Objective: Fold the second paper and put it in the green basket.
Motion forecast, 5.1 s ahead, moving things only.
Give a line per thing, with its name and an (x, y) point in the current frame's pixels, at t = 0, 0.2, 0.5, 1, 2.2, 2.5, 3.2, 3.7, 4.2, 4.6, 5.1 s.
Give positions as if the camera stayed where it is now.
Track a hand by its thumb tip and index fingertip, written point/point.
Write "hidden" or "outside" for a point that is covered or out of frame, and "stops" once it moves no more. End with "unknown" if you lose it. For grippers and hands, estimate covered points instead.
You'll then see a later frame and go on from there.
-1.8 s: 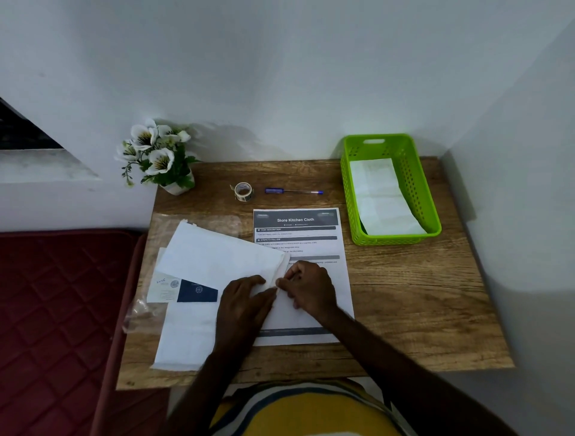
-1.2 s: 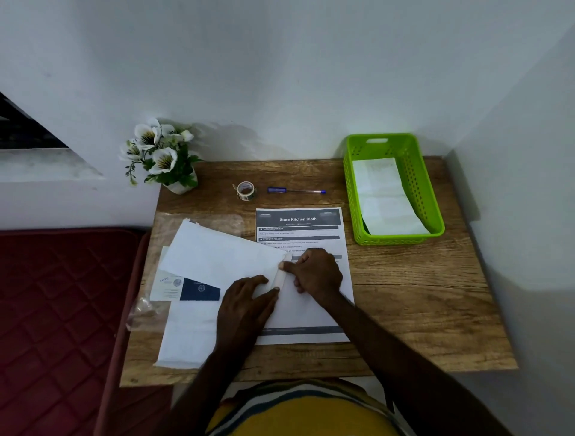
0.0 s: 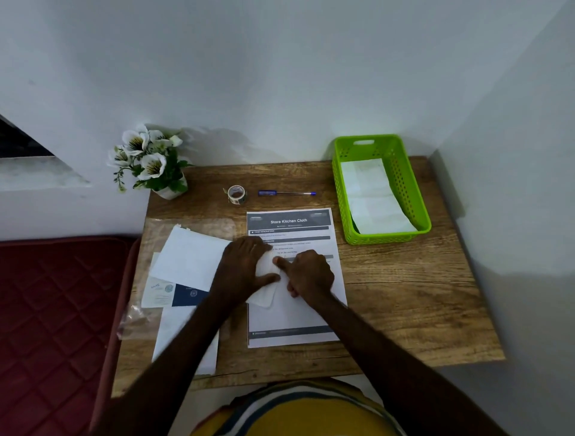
long white envelope: (214, 266) (214, 266) (212, 267) (229, 263) (230, 253) (230, 249) (258, 262) (290, 275) (292, 284) stops
left hand: (279, 276)/(266, 251) (279, 275)/(266, 248) (278, 270)/(269, 248) (282, 235)/(284, 237) (283, 221)/(282, 221) (283, 215)/(282, 214) (267, 187)/(268, 193) (261, 214)/(258, 216) (265, 229)/(261, 226) (262, 225)/(258, 226) (247, 203)/(236, 195)
right hand: (275, 255)/(292, 273) (280, 254)/(291, 276) (282, 278)/(287, 282) (283, 244)/(284, 260) (277, 256)/(275, 257) (278, 256)/(274, 249) (308, 226)/(308, 219) (304, 222)/(305, 214) (304, 247)/(301, 235) (301, 259)/(300, 241) (299, 259)/(300, 240)

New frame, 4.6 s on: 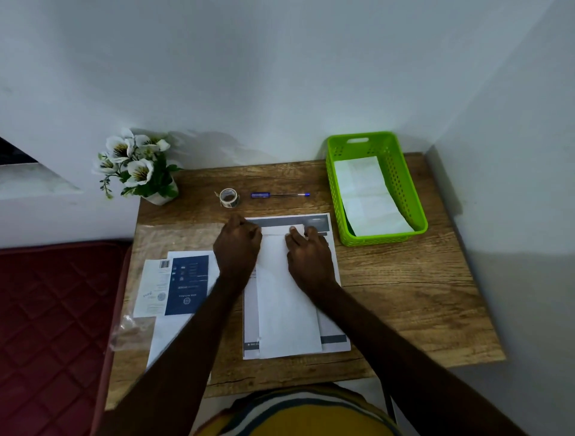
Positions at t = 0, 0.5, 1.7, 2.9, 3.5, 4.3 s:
small roll of stamps: (228, 197) (229, 196) (264, 219) (247, 216) (228, 207) (225, 204)
teal postage stamp: hidden hidden hidden (270, 218) (281, 223) (281, 230)
left hand: (256, 228)/(252, 229) (240, 206)/(229, 198) (263, 227)/(264, 220) (247, 223)/(243, 218) (242, 205)/(230, 204) (274, 229)/(274, 231)
right hand: (296, 262)/(295, 244) (294, 262)/(295, 242) (270, 216)/(268, 210) (279, 210)/(276, 211) (286, 224)/(288, 224) (288, 232)/(289, 234)

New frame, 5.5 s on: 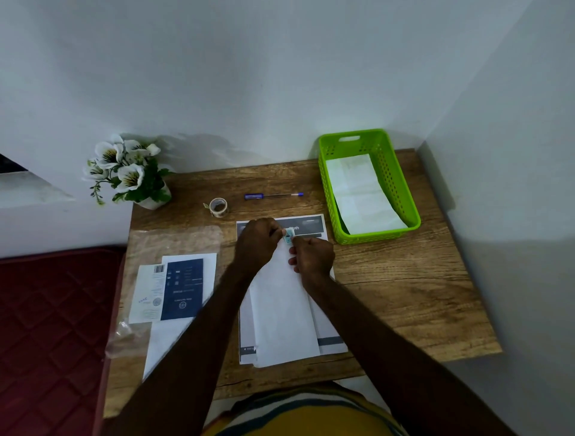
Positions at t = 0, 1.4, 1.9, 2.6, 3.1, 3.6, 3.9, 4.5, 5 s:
left hand: (282, 229)/(280, 236) (284, 230)/(280, 233) (281, 230)/(277, 232) (279, 230)/(277, 230) (280, 230)/(277, 230) (279, 229)/(276, 230) (279, 229)/(275, 230) (281, 229)/(278, 231) (263, 257)/(254, 238)
right hand: (294, 237)/(292, 245) (287, 235)/(291, 249) (301, 242)/(302, 235) (282, 252)/(293, 229) (283, 255)/(288, 236) (286, 255)/(293, 236) (283, 247)/(290, 230) (284, 277)/(286, 255) (285, 282)/(288, 256)

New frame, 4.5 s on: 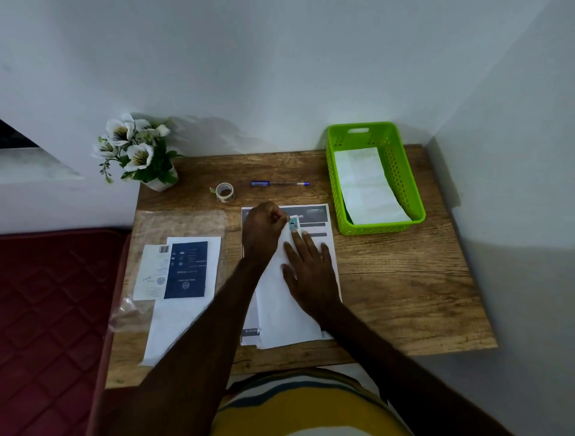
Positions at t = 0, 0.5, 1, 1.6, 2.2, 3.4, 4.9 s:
long white envelope: (286, 280) (283, 282) (283, 282) (282, 281) (283, 279) (284, 269) (376, 180)
teal postage stamp: (294, 224) (294, 224) (294, 224) (294, 224) (295, 222) (300, 210) hidden
left hand: (286, 217)/(282, 219) (266, 244)/(258, 225) (260, 229)/(257, 221) (272, 221)/(265, 221) (269, 221)/(265, 213) (264, 209)/(268, 204) (253, 216)/(260, 216)
right hand: (286, 265)/(289, 244) (287, 269)/(291, 245) (286, 269)/(291, 245) (286, 270)/(291, 245) (288, 268)/(298, 238) (298, 290)/(295, 284) (353, 190)/(354, 195)

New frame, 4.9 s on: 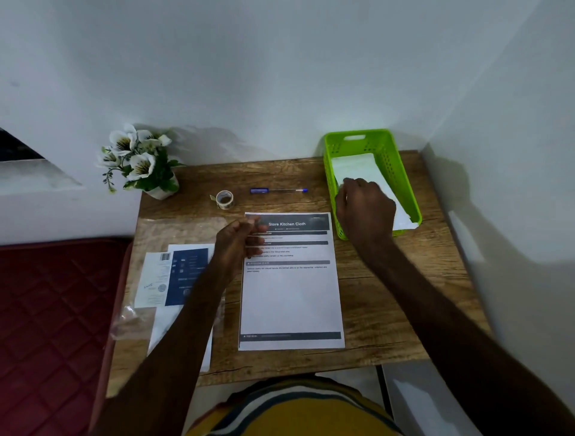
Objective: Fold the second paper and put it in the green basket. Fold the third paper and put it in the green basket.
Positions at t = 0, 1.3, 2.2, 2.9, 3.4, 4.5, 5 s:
left hand: (252, 221)/(259, 221) (275, 239)/(264, 206) (270, 253)/(266, 236) (270, 259)/(262, 239) (275, 256)/(259, 232) (271, 245)/(266, 235) (271, 275)/(270, 249)
right hand: (350, 194)/(351, 199) (293, 234)/(295, 204) (302, 249)/(300, 238) (283, 261)/(287, 241) (297, 261)/(300, 233) (294, 237)/(287, 233) (297, 266)/(291, 248)

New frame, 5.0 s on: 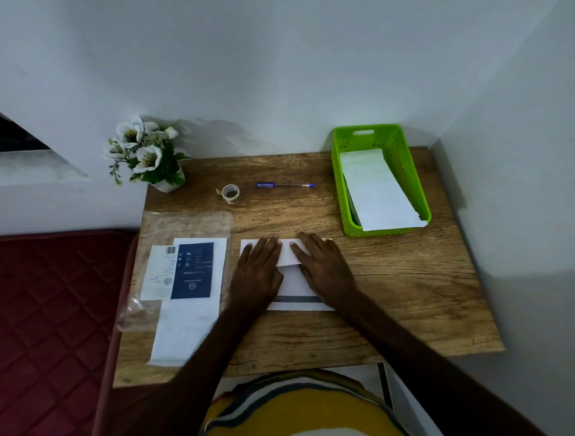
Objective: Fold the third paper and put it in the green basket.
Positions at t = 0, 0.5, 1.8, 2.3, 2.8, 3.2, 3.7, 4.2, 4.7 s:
left hand: (276, 271)/(276, 245) (279, 266)/(274, 244) (286, 270)/(275, 237) (279, 268)/(278, 246) (279, 290)/(277, 266) (280, 287)/(273, 263) (279, 287)/(271, 258) (280, 284)/(271, 254) (172, 266)/(170, 247)
right hand: (303, 263)/(297, 244) (290, 267)/(289, 244) (300, 270)/(296, 240) (304, 255)/(300, 244) (308, 288)/(308, 265) (299, 289)/(298, 260) (304, 288)/(317, 256) (306, 287)/(321, 254) (236, 357)/(243, 336)

